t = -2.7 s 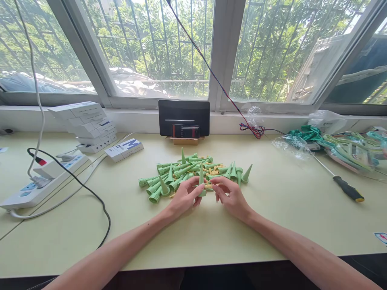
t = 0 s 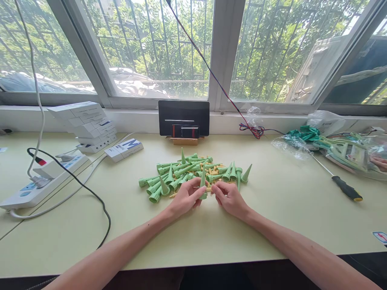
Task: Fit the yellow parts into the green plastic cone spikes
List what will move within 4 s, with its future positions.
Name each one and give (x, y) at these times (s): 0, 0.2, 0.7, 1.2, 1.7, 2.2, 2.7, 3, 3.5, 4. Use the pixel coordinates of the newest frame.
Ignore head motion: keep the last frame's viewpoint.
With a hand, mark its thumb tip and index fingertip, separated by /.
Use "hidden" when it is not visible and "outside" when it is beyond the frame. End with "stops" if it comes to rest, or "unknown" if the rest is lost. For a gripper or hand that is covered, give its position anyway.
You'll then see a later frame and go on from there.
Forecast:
right hand: (212, 186)/(215, 198) (213, 185)/(215, 199) (213, 186)/(217, 203) (212, 187)/(213, 193) (213, 188)/(208, 187) (211, 190)/(212, 188) stops

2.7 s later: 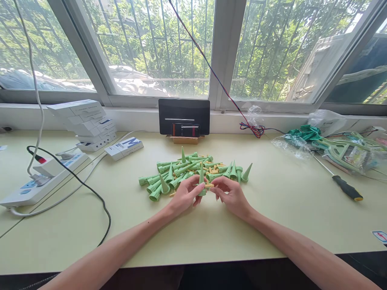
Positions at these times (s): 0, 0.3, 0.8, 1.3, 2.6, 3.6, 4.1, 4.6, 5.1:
left hand: (206, 183)/(208, 185) (207, 184)/(208, 186) (207, 183)/(208, 186) (206, 182)/(207, 187) (208, 186)/(210, 189) (208, 185)/(210, 189) (209, 187)/(210, 191) (210, 189)/(211, 193) (210, 189)/(213, 191)
right hand: (211, 188)/(212, 187) (211, 188)/(212, 189) (211, 187)/(213, 190) (211, 189)/(213, 188) (214, 184)/(217, 199) (210, 190)/(214, 201) (211, 188)/(214, 196) (211, 190)/(217, 201) (211, 189)/(217, 205)

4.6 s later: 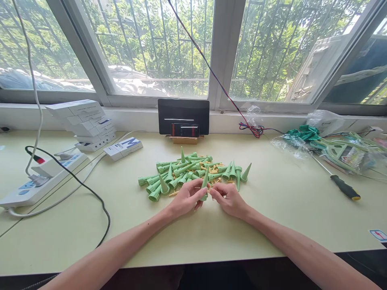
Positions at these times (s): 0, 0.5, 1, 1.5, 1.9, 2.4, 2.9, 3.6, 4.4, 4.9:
right hand: (210, 190)/(217, 201) (211, 189)/(217, 204) (210, 190)/(210, 190) (211, 189)/(214, 198) (212, 188)/(217, 201) (210, 190)/(211, 189) (210, 189)/(213, 191) (212, 187)/(215, 197) (214, 185)/(215, 196) (212, 188)/(212, 182)

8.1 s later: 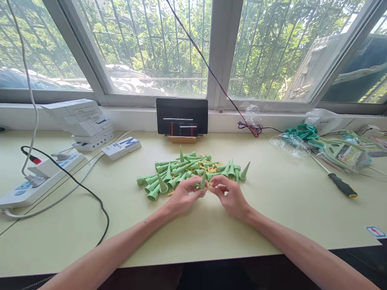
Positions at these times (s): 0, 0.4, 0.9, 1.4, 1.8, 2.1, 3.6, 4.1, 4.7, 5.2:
green plastic cone spike: (203, 183) (201, 181) (201, 181) (203, 182) (201, 181) (202, 181) (202, 184) (210, 184) (267, 153) (250, 156)
left hand: (207, 189)/(210, 189) (206, 183)/(209, 187) (205, 181)/(207, 188) (205, 186)/(212, 181) (205, 187)/(210, 181) (206, 186)/(208, 174) (208, 188)/(201, 190) (208, 190)/(209, 187) (204, 187)/(206, 187) (205, 186)/(206, 188)
right hand: (212, 188)/(210, 185) (212, 185)/(211, 183) (214, 183)/(211, 183) (211, 189)/(211, 182) (210, 193)/(211, 184) (209, 193)/(210, 184) (205, 198)/(204, 185) (209, 195)/(205, 184) (256, 156)/(264, 152) (248, 155)/(248, 154)

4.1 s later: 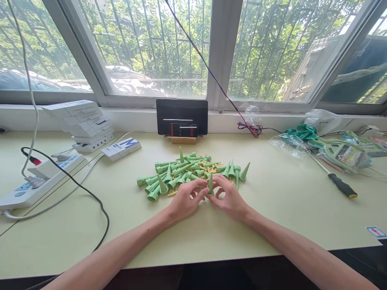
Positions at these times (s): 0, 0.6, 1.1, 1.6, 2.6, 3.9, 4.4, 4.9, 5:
green plastic cone spike: (210, 184) (266, 154) (250, 156) (245, 159) stops
right hand: (209, 196)/(205, 185) (256, 156)/(264, 152) (248, 156)/(247, 154) (243, 162)/(244, 158) (239, 165)/(238, 165) (210, 182)/(209, 170) (211, 182)/(209, 174) (213, 182)/(211, 174) (214, 182)/(213, 175)

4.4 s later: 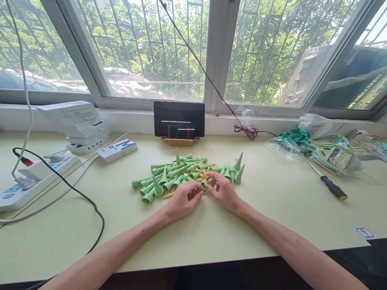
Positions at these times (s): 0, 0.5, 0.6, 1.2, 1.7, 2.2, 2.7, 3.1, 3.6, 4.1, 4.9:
green plastic cone spike: (204, 183) (204, 184) (204, 184) (200, 184) (194, 180) (194, 180) (195, 180) (196, 181) stops
left hand: (203, 192)/(204, 194) (203, 188)/(200, 191) (201, 186)/(200, 188) (201, 187)/(201, 177) (199, 184)/(196, 174) (198, 185)/(197, 174) (199, 185)/(199, 173) (200, 186)/(201, 173) (202, 189)/(206, 178) stops
right hand: (207, 185)/(205, 176) (209, 184)/(207, 177) (210, 184)/(208, 177) (207, 188)/(203, 182) (210, 187)/(206, 182) (212, 189)/(207, 181) (211, 188)/(207, 184) (212, 183)/(208, 182) (209, 186)/(207, 183) (208, 188)/(206, 183) (209, 187)/(207, 178)

